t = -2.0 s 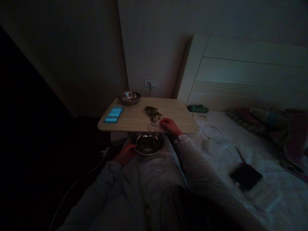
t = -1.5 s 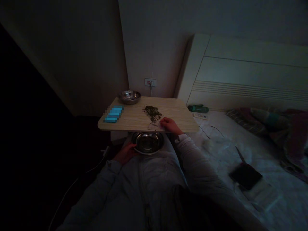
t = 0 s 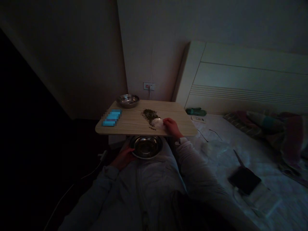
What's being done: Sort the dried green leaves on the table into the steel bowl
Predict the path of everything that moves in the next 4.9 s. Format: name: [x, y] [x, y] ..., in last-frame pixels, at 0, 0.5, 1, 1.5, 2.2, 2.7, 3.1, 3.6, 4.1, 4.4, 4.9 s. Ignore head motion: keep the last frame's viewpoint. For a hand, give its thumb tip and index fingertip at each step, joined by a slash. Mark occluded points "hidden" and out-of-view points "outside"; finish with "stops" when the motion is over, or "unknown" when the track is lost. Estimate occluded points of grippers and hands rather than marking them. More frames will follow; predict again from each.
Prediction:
clear plastic lid: [157, 123] [156, 123] [155, 124] [153, 125] [156, 123] [159, 123] [164, 127] [161, 127] [156, 127] [154, 126] [156, 121]
right hand: [162, 122]/[163, 123] [161, 122]/[161, 123] [158, 122]/[159, 123] [157, 125]/[157, 125] [161, 122]/[161, 122] [165, 123]/[164, 122] [168, 130]/[167, 128] [162, 131]/[163, 125] [156, 131]/[157, 126] [154, 131]/[154, 125] [160, 123]/[158, 120]

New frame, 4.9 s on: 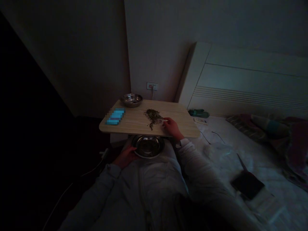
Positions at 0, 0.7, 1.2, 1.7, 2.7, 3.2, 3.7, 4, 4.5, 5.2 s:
clear plastic lid: [158, 121] [153, 121] [152, 122] [151, 123] [150, 125] [149, 125] stops
right hand: [163, 123]/[161, 120] [159, 122]/[156, 120] [158, 123]/[155, 121] [157, 124]/[154, 122] [156, 125]/[154, 123] [156, 125]/[153, 124] [155, 126]/[153, 124] [155, 126]/[152, 124] stops

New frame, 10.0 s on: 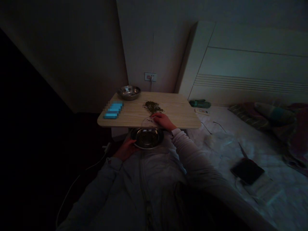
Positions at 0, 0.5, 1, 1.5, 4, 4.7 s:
clear plastic lid: [148, 122] [153, 115] [152, 116] [151, 118] [151, 120] [149, 122]
steel bowl: [147, 137] [148, 138] [148, 138] [147, 140] [147, 151] [146, 145]
left hand: [137, 140]/[138, 134] [137, 141]/[138, 135] [137, 141]/[138, 135] [137, 142]/[137, 134] [137, 148]/[135, 146] [138, 140]/[135, 136]
right hand: [152, 119]/[149, 118] [157, 114]/[154, 113] [156, 115]/[153, 114] [156, 116]/[153, 115] [157, 120]/[153, 119] [154, 121]/[151, 120]

